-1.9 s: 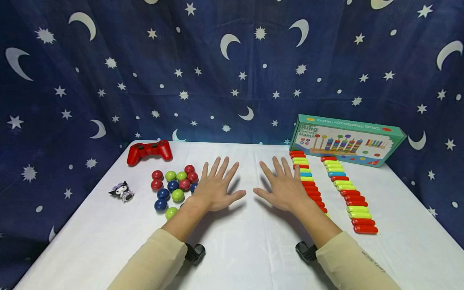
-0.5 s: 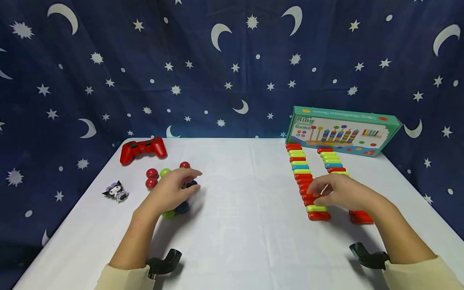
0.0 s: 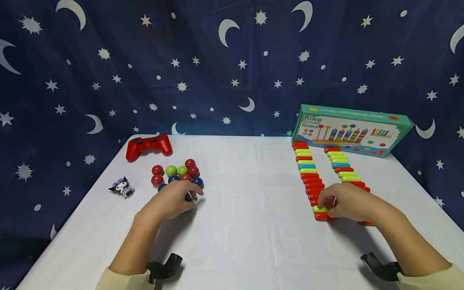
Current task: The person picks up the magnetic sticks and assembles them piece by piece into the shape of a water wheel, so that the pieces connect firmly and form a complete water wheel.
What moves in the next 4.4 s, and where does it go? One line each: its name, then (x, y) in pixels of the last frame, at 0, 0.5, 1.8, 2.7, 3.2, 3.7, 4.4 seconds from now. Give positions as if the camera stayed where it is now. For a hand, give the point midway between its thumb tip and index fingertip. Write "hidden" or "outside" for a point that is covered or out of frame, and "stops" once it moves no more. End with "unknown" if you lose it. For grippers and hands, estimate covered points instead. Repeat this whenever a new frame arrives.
blue magnetic ball: (188, 198) (196, 197) (245, 191) stops
red magnetic stick: (323, 217) (322, 221) (268, 187) (254, 179) (250, 177) stops
yellow-green magnetic stick: (320, 209) (320, 209) (320, 209) (320, 209) (320, 209) (320, 210) (296, 209)
left hand: (200, 202) (205, 201) (248, 192) (253, 191) stops
right hand: (326, 215) (326, 224) (269, 192) (259, 177) (296, 189) (321, 212) (297, 213)

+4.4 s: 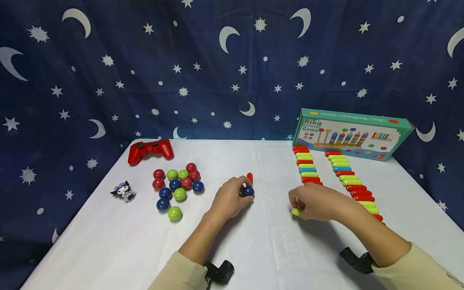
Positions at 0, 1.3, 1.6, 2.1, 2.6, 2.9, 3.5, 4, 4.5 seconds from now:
red magnetic stick: (249, 178) (236, 179) hidden hidden hidden hidden (235, 179) hidden hidden
yellow-green magnetic stick: (297, 212) (254, 181) (253, 181) (252, 180) (252, 180) (252, 180) (253, 180) (252, 180) (249, 177)
red magnetic stick: (319, 207) (319, 207) (318, 206) (316, 205) (316, 209) (313, 210) (277, 189) (263, 187) (263, 184)
right hand: (298, 216) (299, 199) (321, 214) (319, 214) (322, 214) (317, 215) (279, 194) (265, 190) (284, 186)

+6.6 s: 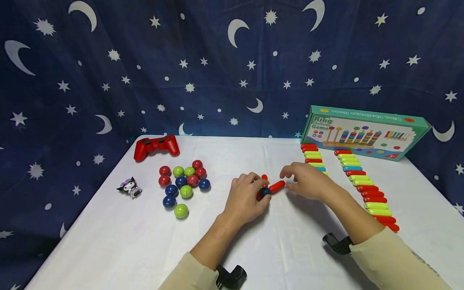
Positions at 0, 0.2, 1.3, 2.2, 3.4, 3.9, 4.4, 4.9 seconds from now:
red magnetic stick: (265, 179) (264, 179) hidden hidden hidden hidden hidden (251, 193)
red magnetic stick: (277, 186) (277, 187) (270, 181) (260, 179) hidden hidden hidden (257, 182)
red magnetic stick: hidden hidden (305, 197) (276, 186) (273, 182) stops
red magnetic stick: hidden hidden hidden (328, 189) (323, 190) (289, 192) (280, 193) (277, 190)
blue magnetic ball: (204, 184) (204, 184) (204, 184) (204, 184) (204, 184) (204, 184) (204, 184) (217, 184)
left hand: (270, 192) (270, 193) (270, 194) (269, 193) (271, 192) (272, 192) (271, 190) (234, 173)
right hand: (287, 186) (303, 188) (306, 203) (277, 190) (326, 197) (291, 199) (283, 197) (272, 192)

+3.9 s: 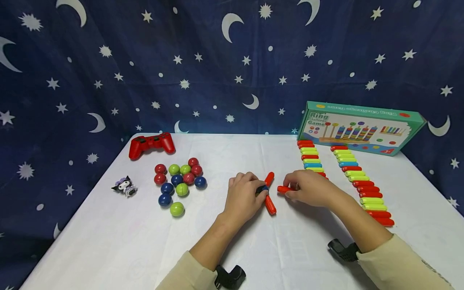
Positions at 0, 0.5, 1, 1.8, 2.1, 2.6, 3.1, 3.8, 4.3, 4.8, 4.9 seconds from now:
blue magnetic ball: (262, 190) (262, 189) (262, 189) (261, 187) (262, 186) (264, 184) (266, 185) stops
yellow-green magnetic stick: hidden hidden (254, 202) (264, 203) (267, 204) (272, 201) (281, 198) hidden hidden hidden hidden
red magnetic stick: hidden hidden (247, 190) (250, 198) (252, 198) (257, 197) (266, 199) (272, 201) (277, 198) (280, 198) hidden
red magnetic stick: hidden hidden (253, 180) (246, 186) (248, 186) (250, 186) (254, 192) (258, 196) (263, 195) (268, 195) (269, 196)
red magnetic stick: (269, 180) (268, 179) (269, 181) (257, 176) (258, 175) (257, 175) (253, 179) (251, 183) (253, 184) (254, 188) (254, 189)
red magnetic stick: (285, 189) (276, 190) (274, 187) (270, 182) (271, 183) (270, 179) (266, 169) (262, 169) (260, 171) (256, 174) (254, 174)
blue magnetic ball: (200, 183) (200, 183) (213, 183) (233, 182) (233, 182) (235, 186) (241, 200) (248, 208) (257, 209) (268, 212) (271, 211)
red magnetic ball: (196, 171) (196, 171) (196, 171) (196, 171) (196, 171) (199, 171) (203, 171) (238, 179) (239, 184) (240, 192) (241, 195)
red magnetic ball: (193, 163) (193, 163) (193, 163) (193, 163) (193, 163) (193, 163) (193, 163) (193, 163) (201, 164) (209, 165) (218, 167)
left hand: (268, 189) (268, 188) (230, 170) (235, 180) (234, 178) (198, 165) (204, 171) (240, 178) (199, 156) (209, 163) (219, 165)
right hand: (288, 196) (279, 194) (269, 189) (263, 190) (262, 189) (263, 185) (265, 188) (265, 189) (267, 184) stops

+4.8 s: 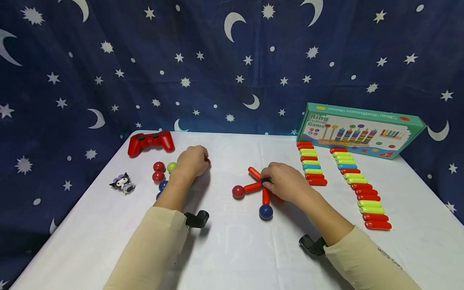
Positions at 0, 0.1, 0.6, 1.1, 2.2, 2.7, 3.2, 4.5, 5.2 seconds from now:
red magnetic stick: hidden hidden (263, 167) (259, 167) (249, 174) (248, 174) (246, 179) (242, 178) (246, 178)
red magnetic stick: (252, 188) (253, 189) (253, 191) (253, 191) (264, 194) (264, 194) (269, 195) (271, 198) (268, 194)
red magnetic stick: (254, 174) (253, 174) (251, 176) (249, 177) (249, 187) (248, 187) (251, 191) stops
blue magnetic ball: (266, 212) (269, 212) (274, 211) (277, 209) hidden hidden hidden (290, 182) hidden
red magnetic ball: (239, 192) (239, 195) (241, 198) (243, 201) (267, 209) (268, 209) (277, 207) stops
red magnetic ball: (208, 164) (217, 166) (238, 173) (236, 172) (235, 193) (235, 193) (241, 201) stops
green magnetic ball: (184, 168) (184, 168) (184, 168) (184, 168) hidden (196, 169) (227, 175) (233, 176) (232, 175)
left hand: (208, 162) (218, 164) (239, 171) (238, 171) (187, 166) (196, 166) (228, 172) (234, 174) (198, 168)
right hand: (264, 184) (263, 184) (263, 184) (260, 183) (261, 181) (259, 181) (259, 181) (243, 179) (260, 179)

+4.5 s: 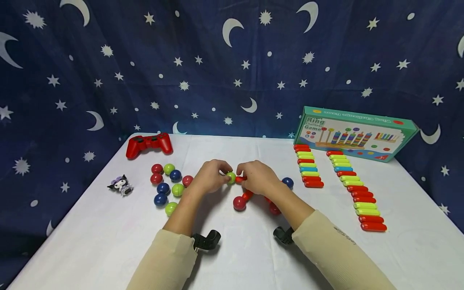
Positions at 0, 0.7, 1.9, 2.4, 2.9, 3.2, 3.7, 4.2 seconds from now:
red magnetic stick: (240, 180) (244, 180) (243, 189) (244, 196) stops
yellow-green magnetic stick: hidden (252, 173) (245, 178) (240, 186) (239, 182) (239, 182) (243, 182) (242, 187)
red magnetic stick: (247, 195) (248, 193) (255, 198) (262, 201) stops
blue magnetic ball: (287, 184) hidden hidden hidden (272, 169) (272, 168) (267, 167) (263, 166)
red magnetic ball: (275, 209) (275, 208) hidden hidden (289, 186) (290, 185) hidden hidden
red magnetic ball: (239, 204) (239, 202) (253, 213) (269, 215) (269, 214) (269, 215) (270, 215) (276, 211)
green magnetic ball: (231, 178) (230, 177) (229, 191) (233, 204) (233, 203) (233, 202) (233, 202) (235, 207)
red magnetic ball: (188, 181) (188, 181) (213, 180) (223, 179) (228, 179) (229, 180) (230, 179) (227, 186)
blue magnetic ball: (175, 176) (175, 176) (175, 176) (175, 176) (175, 176) (175, 176) (185, 176) (194, 177)
left hand: (232, 176) (196, 170) (218, 176) (227, 175) (231, 176) (229, 173) (182, 168) (196, 171)
right hand: (240, 181) (258, 180) (254, 186) (245, 184) (241, 184) (243, 181) (257, 185) (255, 188)

